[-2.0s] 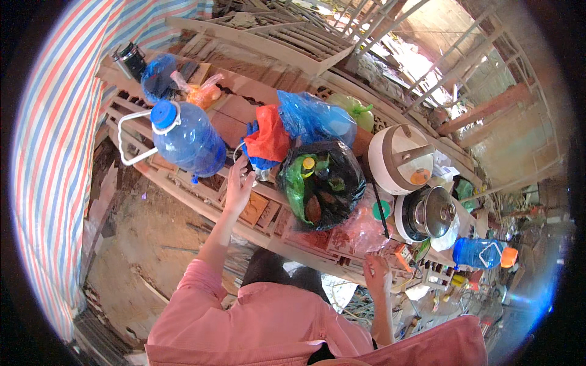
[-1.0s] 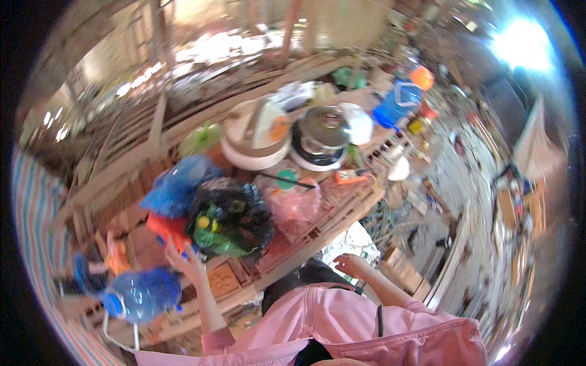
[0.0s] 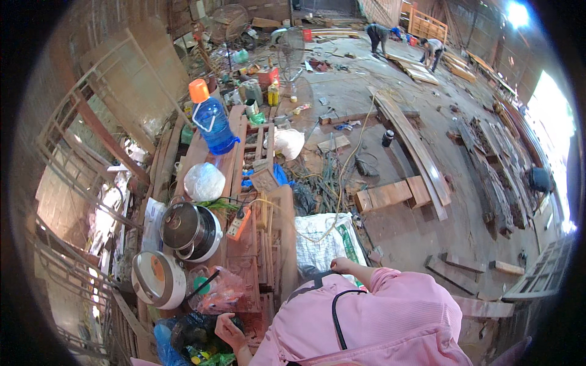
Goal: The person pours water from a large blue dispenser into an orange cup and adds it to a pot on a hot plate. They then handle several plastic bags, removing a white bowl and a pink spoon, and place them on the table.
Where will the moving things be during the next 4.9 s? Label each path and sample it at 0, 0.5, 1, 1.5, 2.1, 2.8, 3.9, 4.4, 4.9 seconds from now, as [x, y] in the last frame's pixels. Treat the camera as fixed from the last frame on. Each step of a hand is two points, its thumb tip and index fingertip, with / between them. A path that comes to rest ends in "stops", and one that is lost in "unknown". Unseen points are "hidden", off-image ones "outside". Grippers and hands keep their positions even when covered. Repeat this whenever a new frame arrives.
left hand: [223, 316]/[231, 316] [235, 292]/[230, 284] [244, 285]/[235, 274] [238, 308]/[216, 300] [249, 322]/[225, 328] [269, 309]/[245, 319] [263, 292]/[239, 294] [263, 280]/[238, 280] [183, 238]/[162, 229]
right hand: [330, 271]/[331, 268] [344, 276]/[344, 277] [343, 286]/[345, 285] [341, 280]/[343, 277] [323, 266]/[329, 261] [312, 250]/[317, 245] [322, 256]/[327, 253] [322, 248]/[324, 246] [329, 248]/[333, 247]

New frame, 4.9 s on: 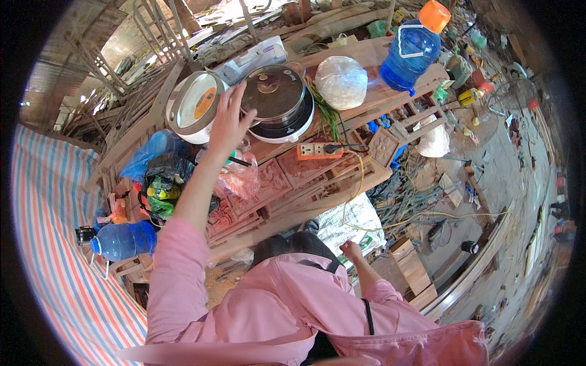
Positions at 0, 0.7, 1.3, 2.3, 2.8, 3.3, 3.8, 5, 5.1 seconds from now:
glass pot lid: [272, 91] [272, 92] [257, 62] [262, 74] [271, 91] stops
left hand: [254, 112]/[243, 83] [264, 90]/[267, 74] [245, 52]/[246, 40] [252, 66]/[250, 56] [262, 83]/[263, 72] [261, 84]/[264, 71] stops
right hand: [340, 247]/[343, 249] [349, 283]/[350, 286] [348, 278]/[350, 280] [347, 277]/[348, 280] [343, 280]/[344, 283] [338, 281]/[339, 283] [336, 284]/[336, 286] [328, 281]/[328, 283] [327, 282]/[327, 284]

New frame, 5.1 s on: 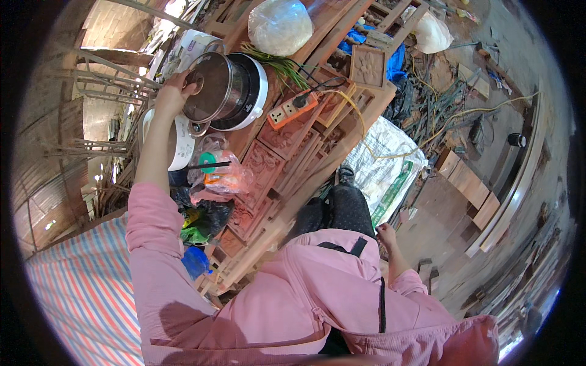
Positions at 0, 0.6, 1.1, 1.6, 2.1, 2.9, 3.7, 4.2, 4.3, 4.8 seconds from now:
left hand: [193, 85]/[186, 68] [185, 100]/[169, 82] [234, 133]/[233, 132] [245, 136]/[250, 138] [262, 162]/[265, 164] [250, 218]/[254, 216] [267, 245]/[269, 246] [271, 234]/[273, 234] stops
right hand: [376, 227]/[377, 229] [366, 228]/[369, 228] [365, 230]/[364, 230] [365, 229]/[366, 229] [376, 226]/[376, 227] [363, 231]/[368, 230] stops

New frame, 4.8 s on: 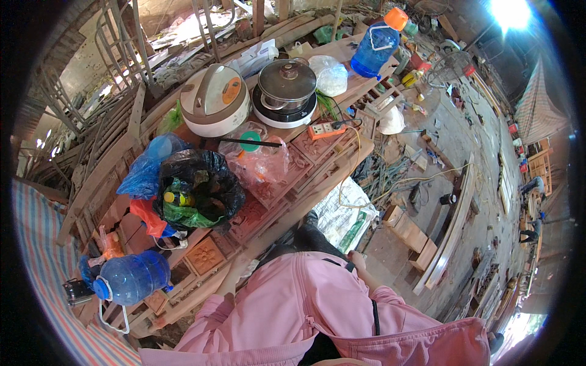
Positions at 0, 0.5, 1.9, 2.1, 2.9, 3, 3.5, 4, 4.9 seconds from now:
left hand: [250, 260]/[250, 261] [251, 258]/[250, 259] [252, 256]/[251, 257] [252, 255]/[251, 256] [253, 255]/[252, 256] [253, 255]/[253, 256] [254, 253]/[253, 254] [253, 245]/[250, 243] unknown

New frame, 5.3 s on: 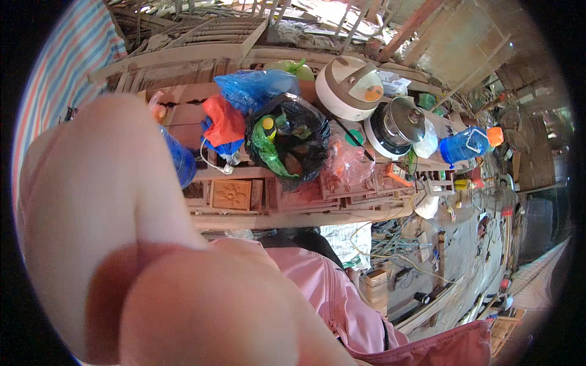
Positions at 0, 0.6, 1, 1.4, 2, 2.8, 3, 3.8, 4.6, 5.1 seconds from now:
black plastic bag: [288, 139] [288, 139] [288, 139] [284, 137] [293, 138] [289, 128] [283, 126] [281, 104] [168, 49] [162, 79]
left hand: [48, 242]/[45, 184] [227, 184]/[225, 169] [268, 213]/[257, 199] [264, 211]/[246, 195] [259, 146]/[236, 128] [254, 118]/[254, 113] [279, 104]/[280, 115] [208, 211]/[208, 204] [201, 252]/[200, 250] [194, 257]/[193, 255]
right hand: [342, 269]/[342, 270] [342, 248]/[343, 249] [323, 196]/[324, 191] [301, 168]/[304, 159] [337, 154]/[346, 147] [343, 128]/[347, 123] [306, 124]/[313, 111] [325, 52]/[327, 50] outside [154, 40]/[156, 37]

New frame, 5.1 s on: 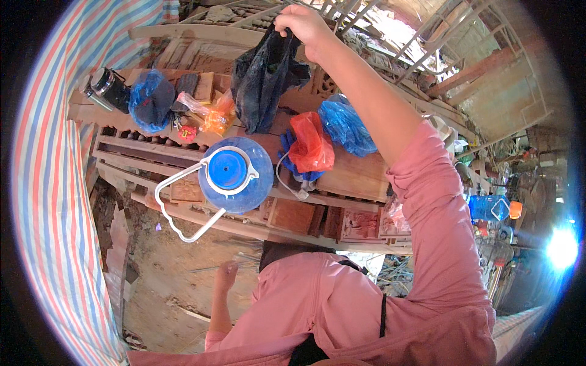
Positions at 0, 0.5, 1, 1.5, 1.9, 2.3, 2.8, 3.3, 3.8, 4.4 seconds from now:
black plastic bag: [264, 81] [265, 91] [269, 95] [278, 92] [283, 94] stops
light green plastic bag: [367, 96] [367, 96] [367, 96] [367, 96] [367, 96] [367, 96] [367, 96] [358, 99] [358, 100] [401, 63]
left hand: [236, 266]/[233, 262] [235, 262]/[233, 257] [233, 256]/[231, 251] [237, 249]/[235, 245] [265, 238]/[263, 231] [346, 190]/[347, 178] [353, 175]/[354, 161] [351, 178]/[351, 170] [353, 179]/[352, 171] [354, 175]/[356, 163]
right hand: [273, 28]/[275, 25] [262, 46]/[265, 38] [280, 64]/[290, 46] [308, 77]/[326, 57] [327, 153]/[332, 138] [384, 187]/[384, 180] [386, 92]/[389, 88] [366, 108]/[367, 94] [369, 92]/[372, 89] [420, 51]/[418, 49]

